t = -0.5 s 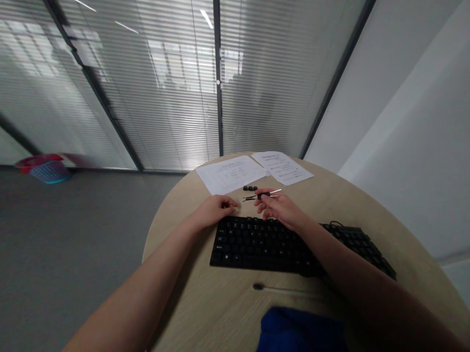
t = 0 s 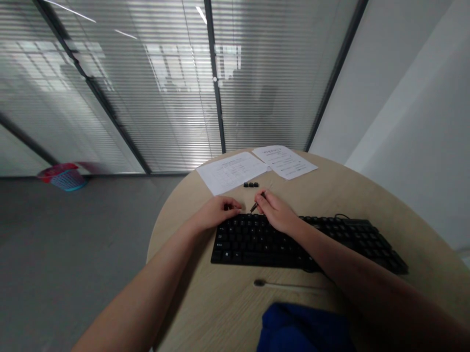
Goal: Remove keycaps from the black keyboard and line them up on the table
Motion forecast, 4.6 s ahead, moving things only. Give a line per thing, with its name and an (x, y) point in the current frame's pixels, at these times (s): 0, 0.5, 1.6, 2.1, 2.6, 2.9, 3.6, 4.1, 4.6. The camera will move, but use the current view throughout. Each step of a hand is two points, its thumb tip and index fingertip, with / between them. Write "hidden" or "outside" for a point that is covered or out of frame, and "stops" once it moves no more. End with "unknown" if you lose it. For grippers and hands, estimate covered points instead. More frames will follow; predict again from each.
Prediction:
black keycap puller with wire prongs: (259, 200) (257, 202) (260, 200) (250, 213) (256, 206) (264, 202) (260, 206) hidden hidden
black keycap: hidden (249, 217) (247, 204) (241, 201) (233, 197) (241, 201) (249, 201) (263, 185) (261, 185)
left hand: (240, 212)/(242, 212) (241, 215)/(243, 215) (239, 203)/(239, 209) (240, 205)/(238, 207) (234, 199)/(230, 202) (241, 205)/(238, 206) (243, 204)/(243, 208) (236, 203)/(238, 205) (235, 203)/(239, 204)
right hand: (257, 198)/(257, 204) (253, 203)/(254, 209) (253, 205)/(251, 205) (245, 218)/(243, 216) (251, 209)/(250, 209) (260, 201)/(256, 203) (253, 205)/(251, 201) (265, 186)/(265, 184) (264, 188)/(262, 183)

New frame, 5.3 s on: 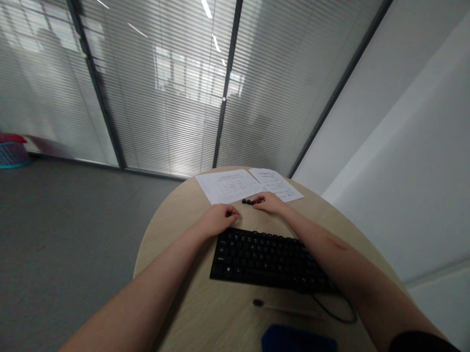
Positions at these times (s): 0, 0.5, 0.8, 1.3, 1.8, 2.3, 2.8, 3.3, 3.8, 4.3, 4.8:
black keycap puller with wire prongs: hidden hidden hidden (286, 207) (269, 215) (269, 219) (270, 220) (270, 220) (270, 221) stops
left hand: (237, 218)/(239, 219) (236, 218)/(240, 219) (236, 218)/(239, 219) (238, 219)/(239, 220) (242, 223)/(234, 228) (248, 225)/(236, 228) (239, 229)/(252, 235) (241, 228)/(252, 235) (235, 213)/(235, 215) (238, 218)/(235, 220) (237, 220)/(237, 223)
right hand: (254, 207)/(252, 203) (259, 208)/(258, 204) (260, 208)/(258, 202) (291, 191)/(276, 203) (269, 211)/(265, 215) (269, 213)/(265, 220) (272, 211)/(266, 222) (272, 212)/(266, 222) (272, 212)/(268, 222) (269, 215)/(266, 225) (266, 218)/(265, 228)

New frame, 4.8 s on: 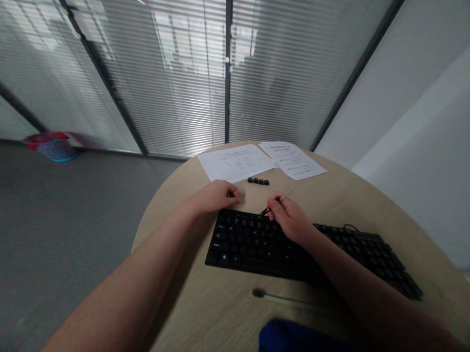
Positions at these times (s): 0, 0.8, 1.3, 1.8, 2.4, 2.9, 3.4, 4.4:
black keycap: hidden (259, 218) (259, 218) (261, 206) (256, 197) (253, 194) (253, 192) (263, 200)
left hand: (237, 202)/(238, 204) (237, 202)/(238, 204) (240, 204)/(241, 207) (250, 202)/(247, 207) (256, 199)/(250, 203) (253, 195)/(245, 198) (252, 195)/(248, 197) (262, 204)/(255, 205)
right hand: (269, 200)/(269, 211) (264, 207)/(265, 213) (266, 208)/(265, 212) (273, 201)/(270, 204) (271, 207)/(263, 205) (268, 206)/(260, 204) (272, 202)/(262, 201) (266, 206)/(262, 195)

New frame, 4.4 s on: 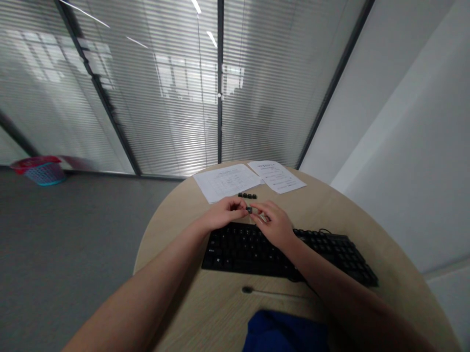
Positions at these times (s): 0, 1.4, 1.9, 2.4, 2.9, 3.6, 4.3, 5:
black keycap puller with wire prongs: (263, 216) hidden hidden (271, 190) (272, 199) (269, 209) (274, 204) (270, 209)
black keycap: (250, 210) (259, 196) stops
left hand: (249, 213)/(244, 215) (237, 207)/(235, 214) (237, 207)/(235, 213) (236, 206)/(234, 212) (238, 211)/(235, 217) (237, 221)/(235, 224) (229, 206)/(225, 210) (233, 214)/(229, 217)
right hand: (253, 215)/(250, 206) (262, 199)/(260, 197) (262, 200)/(260, 196) (262, 193)/(262, 189) (274, 192)/(269, 196) (271, 199)/(266, 207) (270, 201)/(269, 202) (273, 200)/(269, 208)

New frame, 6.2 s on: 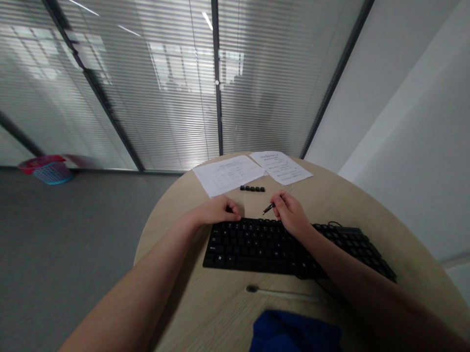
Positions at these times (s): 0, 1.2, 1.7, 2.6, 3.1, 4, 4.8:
black keycap puller with wire prongs: (272, 204) (276, 206) (270, 209) stops
black keycap: hidden hidden (261, 223) (261, 223) (261, 223) (251, 203) (243, 198)
left hand: (239, 219)/(237, 221) (247, 216)/(239, 224) (243, 207)/(235, 216) (243, 210)/(236, 218) (244, 212)/(238, 219) (250, 208)/(244, 212) (242, 200)/(238, 203)
right hand: (274, 196)/(272, 204) (279, 194)/(274, 206) (269, 199)/(268, 210) (263, 209)/(266, 216) (266, 206)/(267, 214) (262, 219)/(258, 218) (263, 212)/(260, 212)

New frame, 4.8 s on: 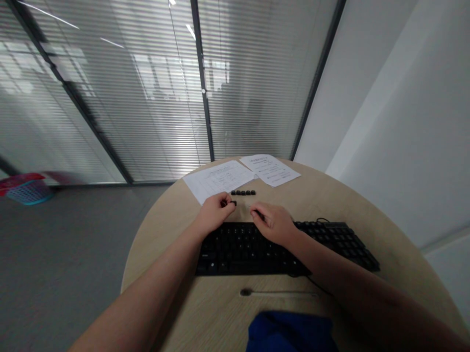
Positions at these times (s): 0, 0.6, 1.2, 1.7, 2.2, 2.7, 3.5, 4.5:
black keycap puller with wire prongs: (258, 213) (259, 214) hidden hidden hidden hidden (283, 194) (269, 208)
black keycap: (234, 203) (244, 211) (260, 205) (259, 192) stops
left hand: (233, 205)/(229, 209) (241, 213)/(239, 216) (240, 212)/(239, 215) (235, 218)/(237, 221) (233, 217)/(234, 221) stops
right hand: (254, 215)/(251, 216) (251, 214)/(249, 208) (262, 209)/(262, 206) (262, 193)/(261, 192) (260, 194)/(260, 192) (261, 195)/(260, 192) (288, 177)/(273, 191) (266, 205)/(267, 212)

